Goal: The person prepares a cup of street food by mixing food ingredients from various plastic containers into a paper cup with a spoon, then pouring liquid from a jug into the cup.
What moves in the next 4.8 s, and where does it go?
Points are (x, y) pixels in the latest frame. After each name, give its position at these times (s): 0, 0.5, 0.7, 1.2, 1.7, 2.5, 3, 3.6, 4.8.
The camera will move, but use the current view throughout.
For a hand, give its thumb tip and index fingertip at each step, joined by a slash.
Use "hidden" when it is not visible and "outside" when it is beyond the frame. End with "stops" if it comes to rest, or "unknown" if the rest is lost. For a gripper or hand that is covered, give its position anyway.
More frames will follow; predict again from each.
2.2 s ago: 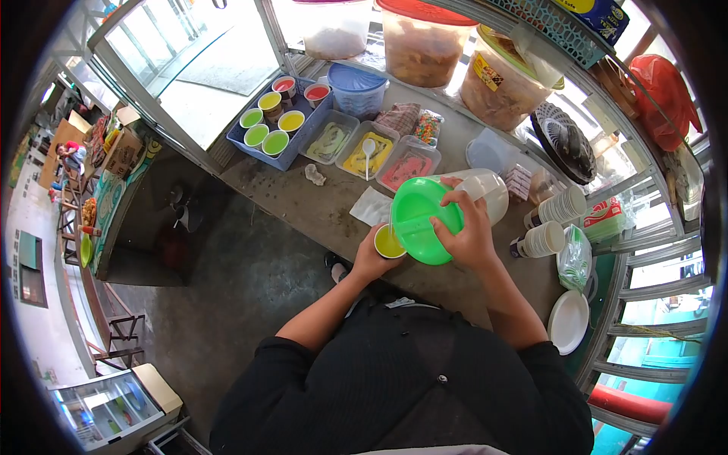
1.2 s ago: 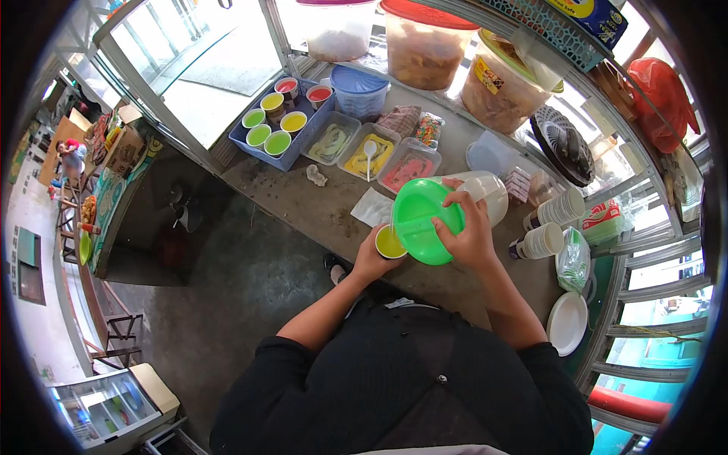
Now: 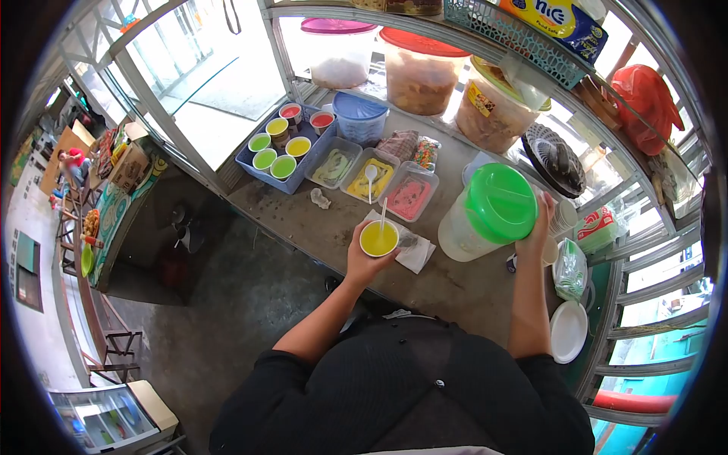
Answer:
paper cup of yellow liquid: (379, 239) (372, 244) (366, 242) (297, 198) (293, 185) (286, 114) (293, 119) (289, 123) (283, 138)
white plastic spoon: (382, 217) (383, 226) (379, 227) (292, 192) (333, 197) (403, 255) stops
left hand: (398, 251)/(375, 223) (386, 262)/(372, 226) (376, 263)/(370, 223) (306, 221)/(307, 182) (298, 207)/(306, 173) (290, 126)/(291, 104) (294, 131)/(296, 112) (288, 137)/(293, 116) (280, 153)/(287, 131)
right hand: (539, 199)/(544, 194) (410, 245)/(419, 226) (367, 221)/(371, 211) (305, 184)/(313, 187) (373, 197)/(363, 200) (431, 278)/(437, 278) stops

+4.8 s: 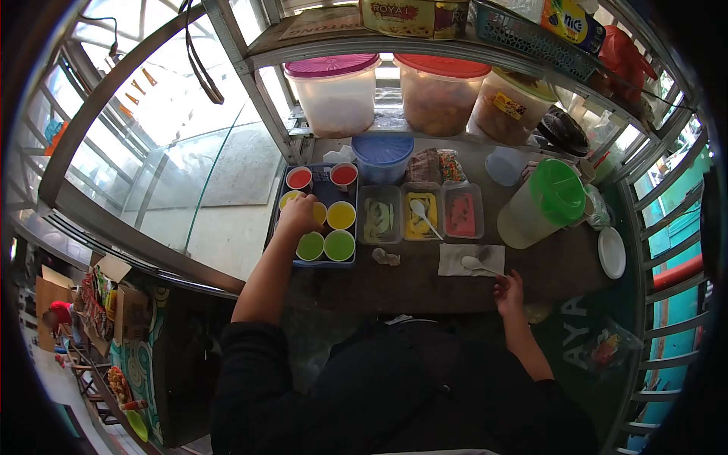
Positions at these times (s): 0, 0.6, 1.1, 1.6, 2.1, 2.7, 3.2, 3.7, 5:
paper cup of yellow liquid: (317, 213) (319, 213) (319, 212) (319, 207) (321, 202) (325, 195) stops
left hand: (322, 231)/(314, 203) (325, 227)/(321, 203) (318, 228)/(319, 201) (320, 222)/(318, 196) (326, 217)/(322, 192) (328, 209)/(328, 184) (324, 212)/(324, 181) (306, 214)/(297, 183) (493, 246)/(490, 240)
right hand: (508, 277)/(512, 270) (478, 262)/(486, 249) (333, 228)/(338, 202) (334, 230)/(337, 203) (330, 226)/(337, 207) (334, 229)/(338, 208) (336, 218)/(337, 195) (437, 246)/(437, 228) (587, 214)/(589, 214)

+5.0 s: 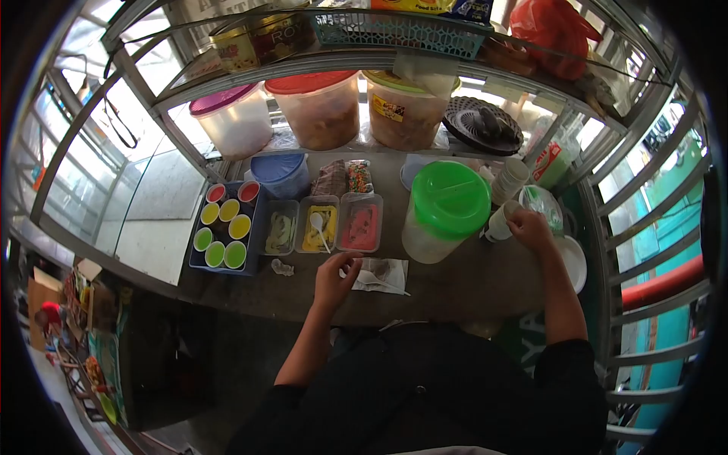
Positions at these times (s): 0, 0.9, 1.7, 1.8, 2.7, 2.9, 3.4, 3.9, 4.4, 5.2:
white plastic spoon: (320, 229) (320, 229) (320, 229) (320, 229) (322, 216) (341, 216) (372, 215) (365, 243) (366, 237) (334, 248)
paper cup with white interior: (508, 215) (538, 186) (353, 310) (341, 317) (274, 290) (293, 282) (299, 269) stops
left hand: (359, 262)/(358, 255) (368, 290)/(364, 283) (372, 318)/(349, 295) (358, 320)/(339, 305) (283, 305)/(269, 279) (299, 299)/(289, 267) (304, 288)/(295, 257) (304, 289)/(294, 258) stops
right hand: (511, 224)/(516, 223) (551, 202)/(550, 193) (374, 287)/(366, 279) (359, 270)/(352, 264) (326, 230)/(328, 222) (341, 231)/(343, 223) (379, 225)/(380, 220) (375, 250)/(374, 246) (375, 246)/(372, 240) (346, 254)/(343, 248)

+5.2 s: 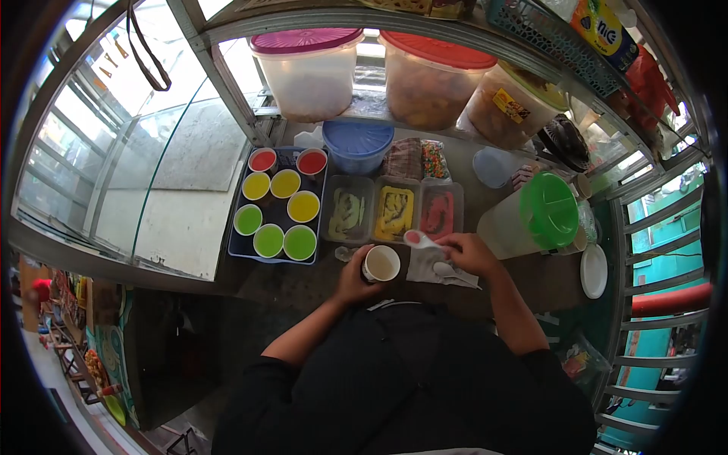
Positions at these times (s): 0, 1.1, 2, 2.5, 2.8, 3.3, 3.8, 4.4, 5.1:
white plastic spoon: (423, 241) (397, 263) (452, 227) (440, 234) (444, 228) (444, 227) (438, 235) (392, 253) (422, 251)
right hand: (445, 251)/(438, 243) (422, 263)/(420, 260) (466, 236)/(464, 229) (458, 242)/(452, 237) (462, 238)/(457, 232) (461, 238)/(458, 232) (458, 245)/(452, 239) (418, 259)/(410, 253) (439, 266)/(433, 258)

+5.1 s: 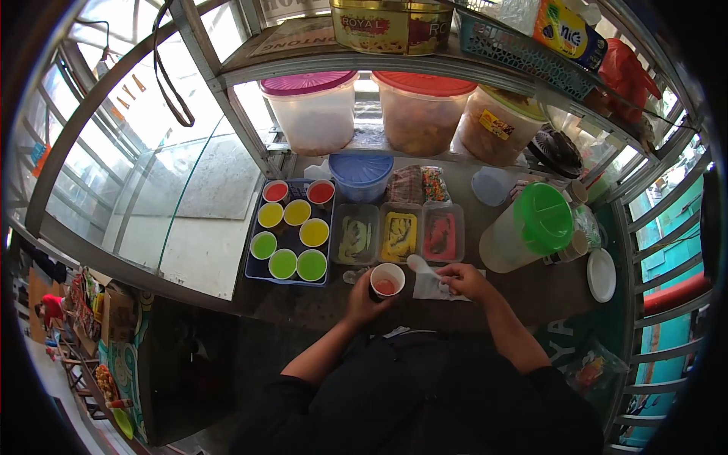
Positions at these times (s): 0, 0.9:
white plastic spoon: (424, 267) (459, 246)
paper cup with white interior: (387, 281) (458, 297)
left hand: (395, 298)/(376, 268) (472, 308)/(444, 284)
right hand: (442, 281)/(436, 274) (563, 272)/(548, 261)

